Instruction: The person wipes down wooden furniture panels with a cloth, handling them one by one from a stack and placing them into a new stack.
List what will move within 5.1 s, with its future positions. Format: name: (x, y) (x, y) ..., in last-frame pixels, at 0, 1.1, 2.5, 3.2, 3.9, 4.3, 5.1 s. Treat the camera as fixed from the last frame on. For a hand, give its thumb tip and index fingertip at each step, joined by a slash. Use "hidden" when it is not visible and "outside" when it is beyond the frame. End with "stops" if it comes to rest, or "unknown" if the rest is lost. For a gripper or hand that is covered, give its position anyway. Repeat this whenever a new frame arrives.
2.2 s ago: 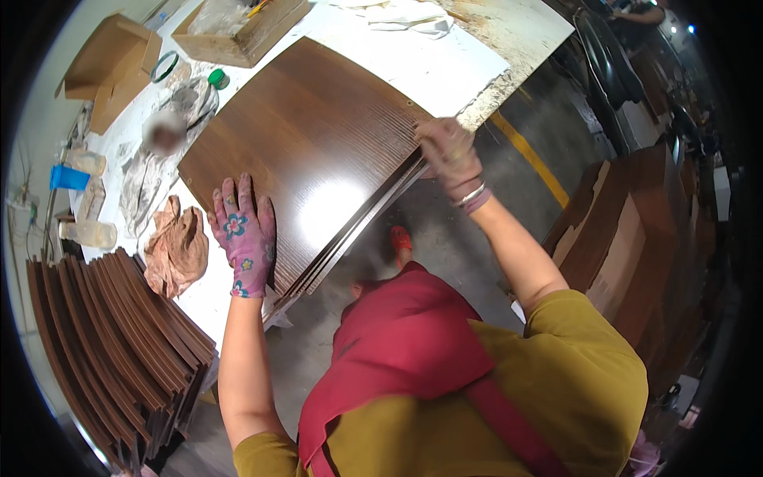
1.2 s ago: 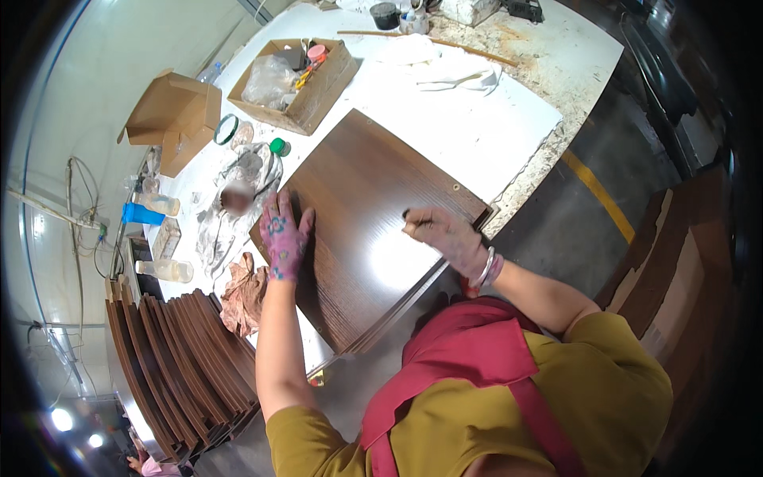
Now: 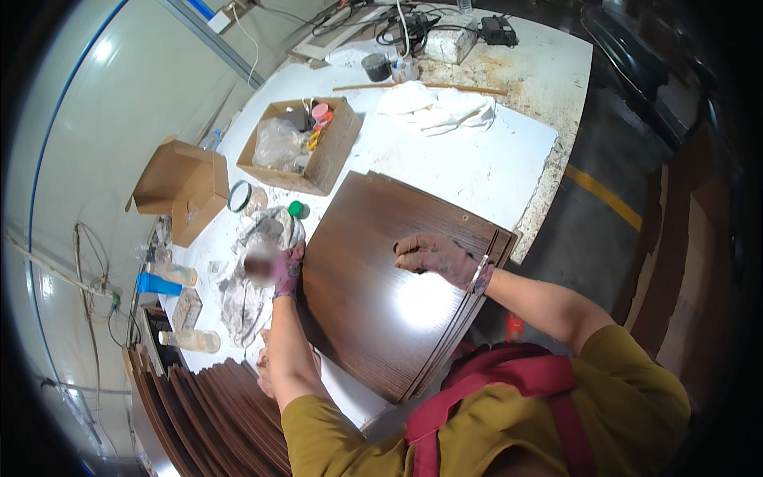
dark brown wooden panel: (387, 280) (418, 297) (407, 292) (392, 294) stops
small brown staining pad: (403, 250) (524, 147) (507, 183) (398, 210) (288, 257) (259, 241) (257, 245)
left hand: (300, 242)/(299, 257) (480, 382)/(484, 343) (345, 224)/(327, 213) (277, 292)/(269, 289) (256, 266)/(254, 265) (237, 267)/(244, 271) (235, 273)/(243, 276)
right hand: (403, 261)/(397, 253) (536, 149)/(522, 140) (516, 180)/(503, 174) (409, 198)/(392, 205) (290, 250)/(285, 253) (257, 243)/(258, 241) (254, 249)/(256, 244)

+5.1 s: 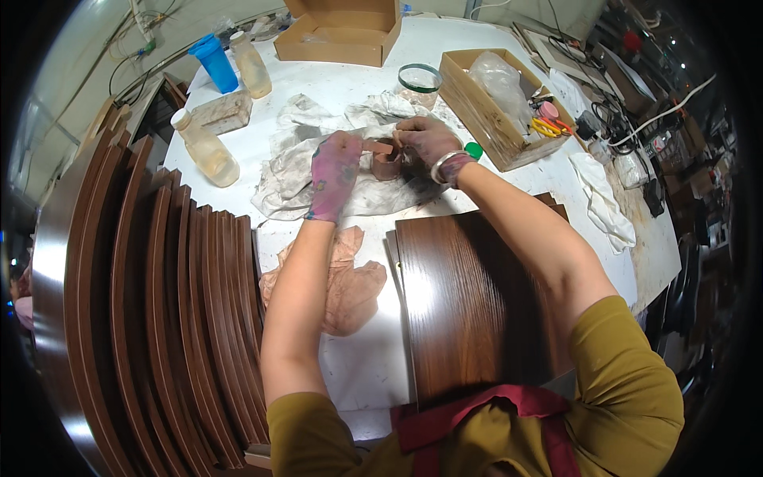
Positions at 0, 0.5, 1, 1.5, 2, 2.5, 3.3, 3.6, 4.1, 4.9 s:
small brown staining pad: (399, 136) (392, 125) (391, 127) (412, 135) (400, 138) (398, 138) (411, 149) (408, 152) (419, 155) (430, 154)
flat brown stirring stick: (377, 147) (385, 147) (384, 145) (382, 143) (381, 139) (374, 141) (384, 153) (383, 154) (381, 151) (392, 145)
left hand: (355, 137)/(353, 147) (372, 135)/(369, 144) (380, 137)/(373, 143) (372, 135)/(363, 138) (365, 130)/(356, 140) (345, 135)/(349, 148) (355, 156)/(360, 163) (354, 159)/(360, 162) (349, 160)/(354, 165) (383, 153)/(380, 142)
right hand: (396, 137)/(396, 133) (391, 125)/(393, 123) (391, 134)/(391, 127) (422, 131)/(408, 129) (402, 140)/(401, 128) (400, 143)/(398, 133) (430, 140)/(414, 141) (424, 147)/(413, 148) (433, 149)/(419, 149) (443, 153)/(427, 148)

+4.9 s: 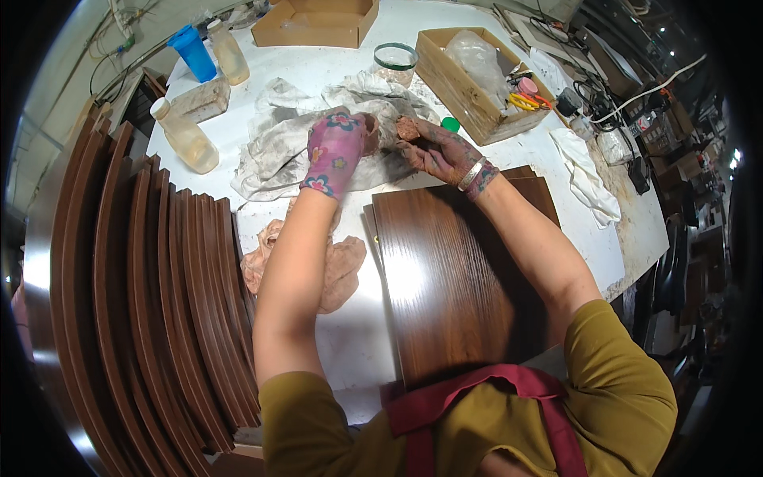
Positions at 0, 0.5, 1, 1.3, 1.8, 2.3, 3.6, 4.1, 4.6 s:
dark brown wooden panel: (463, 280) (463, 280) (463, 280) (463, 280) (474, 273) (459, 272) (459, 272) (478, 278) (478, 278)
small brown staining pad: (407, 129) (367, 180) (411, 177) (468, 171) (540, 164) (537, 160) (581, 336) (566, 328) (543, 342)
left hand: (359, 130)/(356, 119) (458, 289)/(459, 273) (450, 291)/(456, 267) (442, 288)/(450, 259) (412, 274)/(410, 242) (390, 286)/(352, 264) (387, 276)/(346, 252) (437, 294)/(450, 273) (442, 292)/(447, 270)
right hand: (419, 127)/(403, 123) (373, 189)/(369, 177) (419, 187)/(415, 179) (473, 181)/(466, 172) (541, 172)/(538, 165) (538, 169)/(532, 161) (584, 340)/(584, 334) (564, 331)/(572, 324) (542, 345)/(548, 340)

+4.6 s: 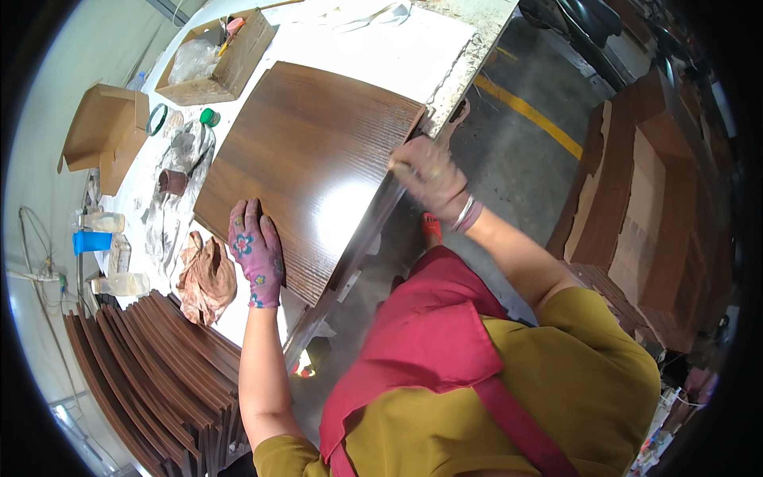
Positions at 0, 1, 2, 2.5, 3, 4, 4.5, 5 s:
stained peach wiping cloth: (205, 279) (205, 279) (205, 279) (205, 279) (210, 271) (382, 165) (345, 220) (329, 263)
small brown staining pad: (393, 162) (271, 223) (227, 254) (177, 184) (297, 99) (284, 114) (287, 118) (328, 161)
left hand: (263, 218)/(253, 201) (344, 220)/(331, 208) (368, 214)/(339, 202) (351, 221)/(329, 204) (219, 261)/(200, 257) (427, 185)/(415, 143) (388, 239)/(368, 199) (371, 275)/(342, 241)
right hand: (396, 165)/(396, 156) (284, 228)/(275, 217) (246, 254)/(243, 253) (183, 185)/(181, 183) (303, 95)/(291, 98) (287, 107)/(283, 115) (288, 112)/(280, 118) (323, 153)/(314, 152)

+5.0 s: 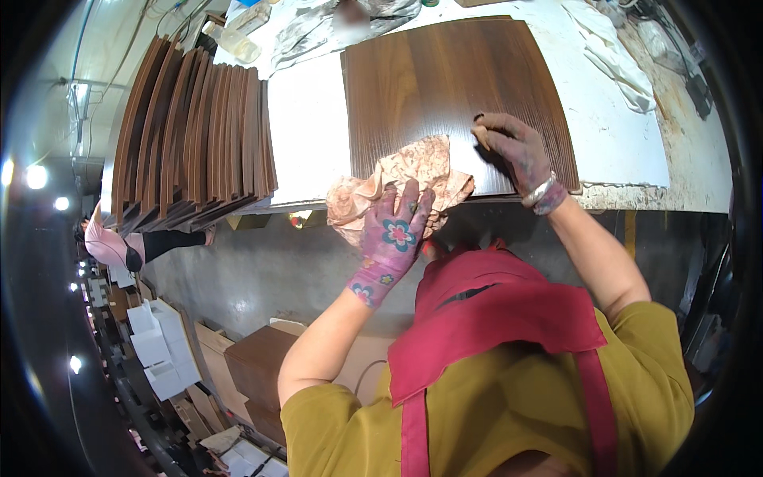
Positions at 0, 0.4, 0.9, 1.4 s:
stained peach wiping cloth: (399, 191) (346, 200) (295, 171) (320, 157)
left hand: (414, 230)/(424, 189) (358, 228)/(362, 197) (280, 160)/(287, 157) (296, 147)/(297, 141)
right hand: (484, 126)/(479, 116) (478, 145)/(474, 135) (474, 140)/(470, 129) (485, 134)/(477, 124)

